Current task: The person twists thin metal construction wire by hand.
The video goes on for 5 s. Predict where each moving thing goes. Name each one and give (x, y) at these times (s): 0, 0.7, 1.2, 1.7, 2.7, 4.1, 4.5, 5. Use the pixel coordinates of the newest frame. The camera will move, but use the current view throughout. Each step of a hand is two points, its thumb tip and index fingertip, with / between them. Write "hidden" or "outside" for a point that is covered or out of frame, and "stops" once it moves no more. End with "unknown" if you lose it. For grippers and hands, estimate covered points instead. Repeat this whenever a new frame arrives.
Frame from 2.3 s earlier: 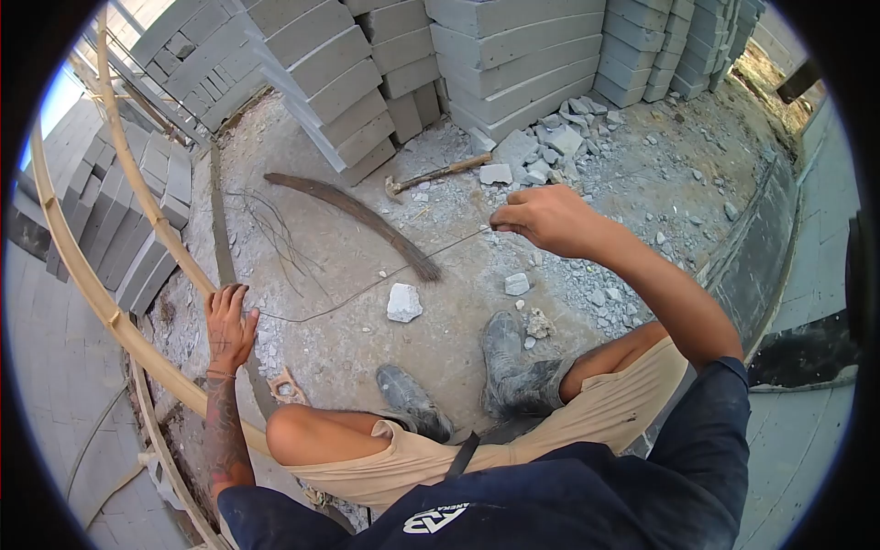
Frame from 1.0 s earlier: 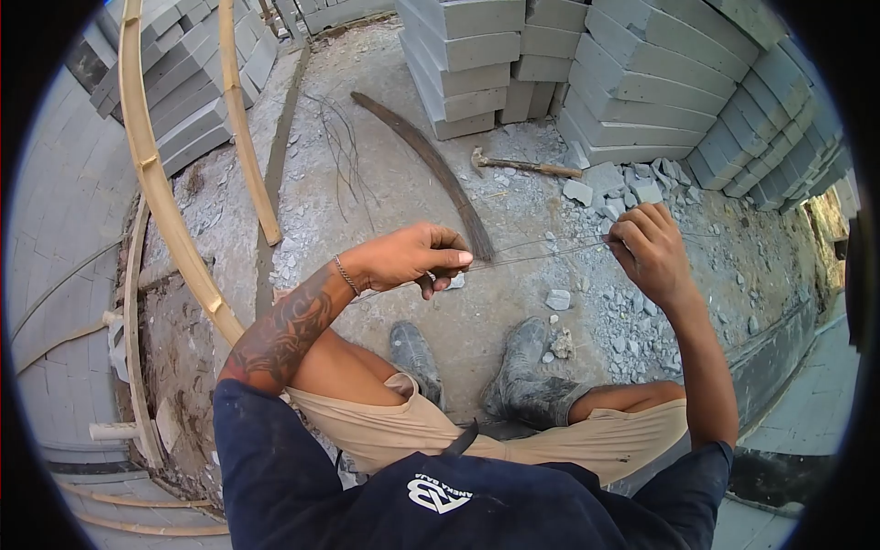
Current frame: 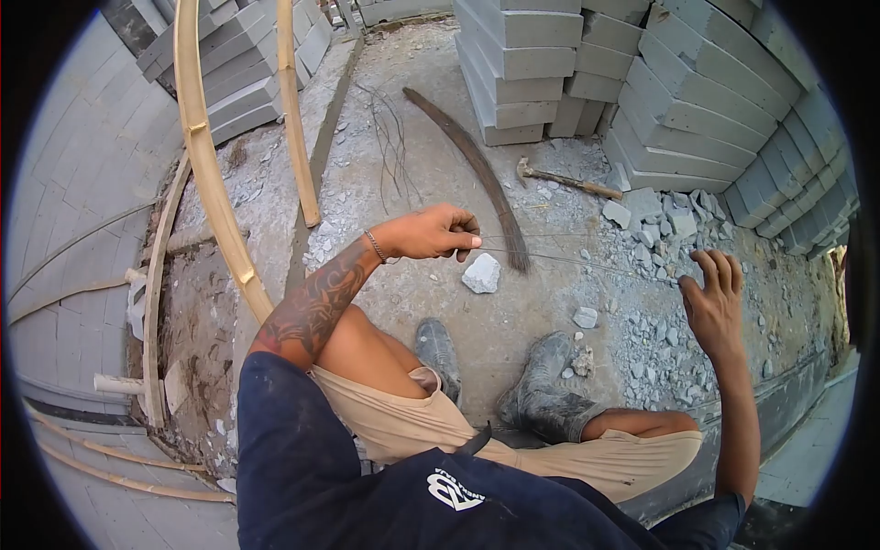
thin metal tie wire: (577, 261) (581, 329) (553, 291) (549, 284) (536, 265) (476, 366) (486, 333) (614, 299)
left hand: (481, 244)/(472, 249) (477, 278)/(462, 269) (440, 234)/(429, 233) (430, 233)/(418, 236) (367, 194)/(363, 191) (388, 217)/(384, 216) (381, 225)/(375, 223) (464, 287)/(450, 308)
right hand: (691, 286)/(691, 280) (690, 344)/(690, 331) (650, 371)/(656, 357) (654, 355)/(665, 342) (736, 342)/(709, 342) (627, 481)/(607, 481) (617, 456)/(611, 462) (723, 334)/(721, 322)

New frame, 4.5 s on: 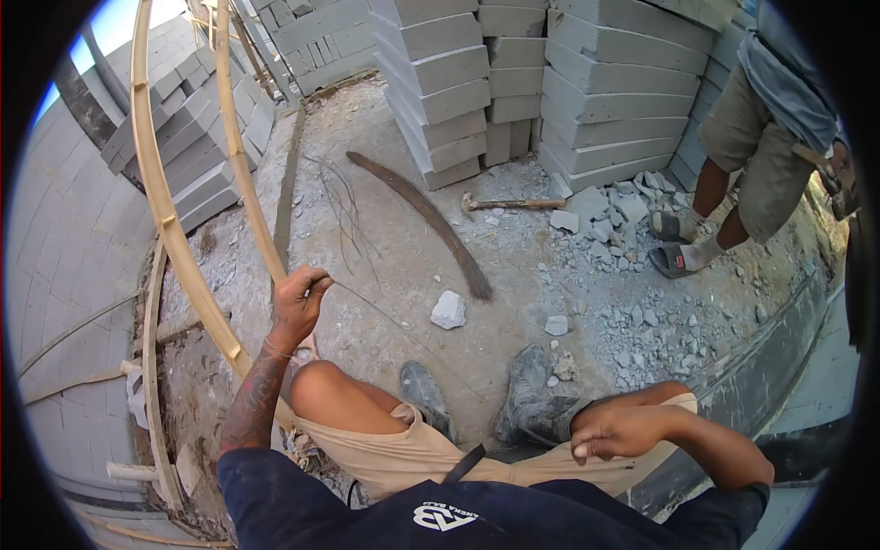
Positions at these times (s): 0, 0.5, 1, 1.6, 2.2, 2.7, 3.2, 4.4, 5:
thin metal tie wire: (433, 353) (537, 295) (567, 287) (501, 299) (361, 282) (358, 303) (515, 352) (550, 447) (660, 362)
left hand: (333, 283)/(327, 283) (406, 319)/(404, 341) (402, 290)/(393, 293) (460, 303)/(451, 302) (466, 320)/(450, 314) (438, 312)/(429, 307) (433, 359)/(422, 357) (375, 477)/(364, 484) (523, 419)/(505, 411)
right hand: (592, 438)/(593, 446) (656, 293)/(652, 284) (696, 302)/(675, 315) (571, 315)/(574, 307) (552, 323)/(555, 326) (610, 320)/(612, 314) (683, 348)/(688, 360) (727, 321)/(749, 333) (807, 291)/(811, 314)

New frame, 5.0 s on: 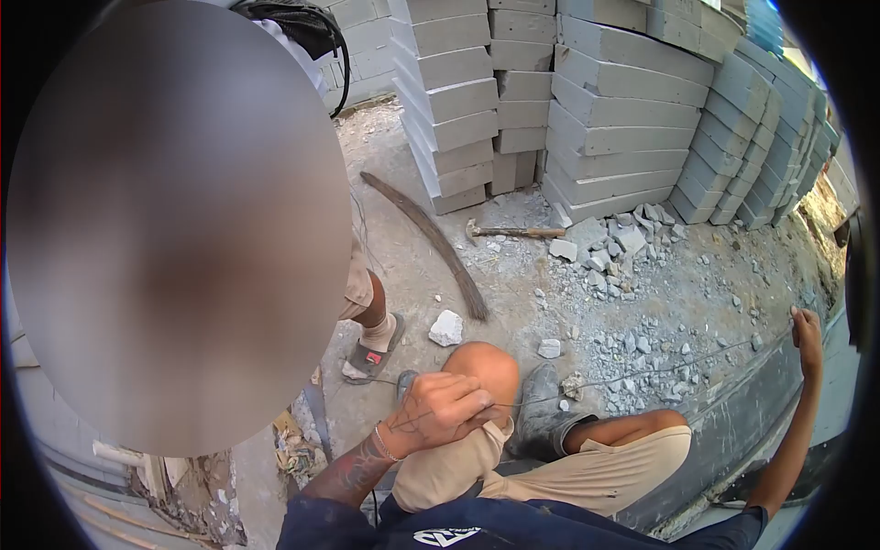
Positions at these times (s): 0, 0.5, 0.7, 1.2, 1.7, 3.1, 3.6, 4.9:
thin metal tie wire: (639, 374) (561, 321) (523, 293) (418, 306) (395, 310) (431, 346) (450, 319) (521, 357)
left hand: (501, 415)/(484, 405) (448, 217)/(439, 211) (415, 189)/(405, 184) (311, 193)/(315, 188) (273, 219)/(274, 216) (255, 242)/(249, 243) (342, 180)/(341, 184) (506, 349)/(498, 357)
right hand: (796, 309)/(800, 331) (685, 427)/(701, 447) (631, 421)/(648, 443) (567, 410)/(576, 413) (578, 401)/(572, 397) (574, 399)/(579, 390) (553, 341)/(558, 338) (544, 353)/(553, 346)

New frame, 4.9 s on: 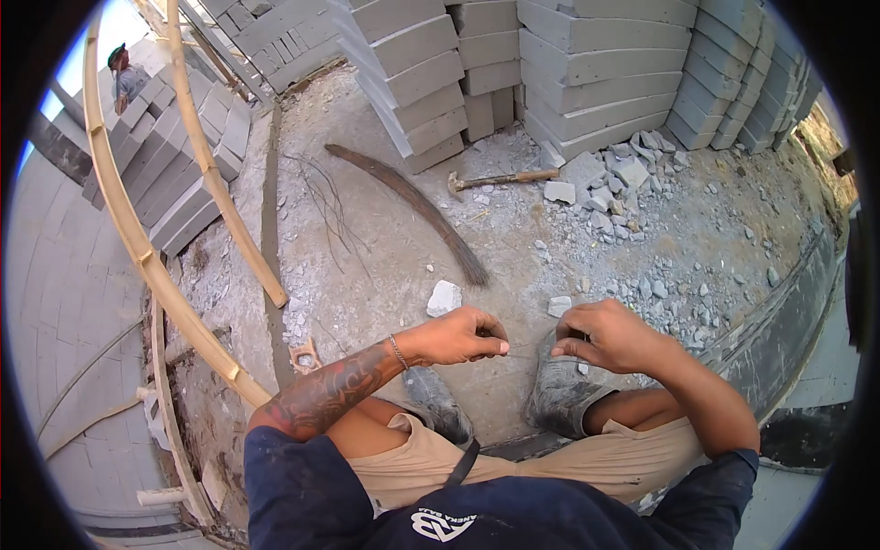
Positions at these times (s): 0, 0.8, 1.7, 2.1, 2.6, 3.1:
thin metal tie wire: (529, 356) (533, 336) (407, 312) (399, 330) (423, 296) (534, 306)
left hand: (511, 349)/(503, 354) (516, 340)/(509, 343) (507, 345)/(501, 339) (513, 341)/(510, 336) (500, 337)/(503, 331) (505, 314)/(510, 307)
right hand: (557, 355)/(567, 340) (560, 336)/(563, 322) (568, 331)/(560, 328) (566, 332)/(566, 318) (568, 336)/(558, 334) (575, 321)/(575, 313)

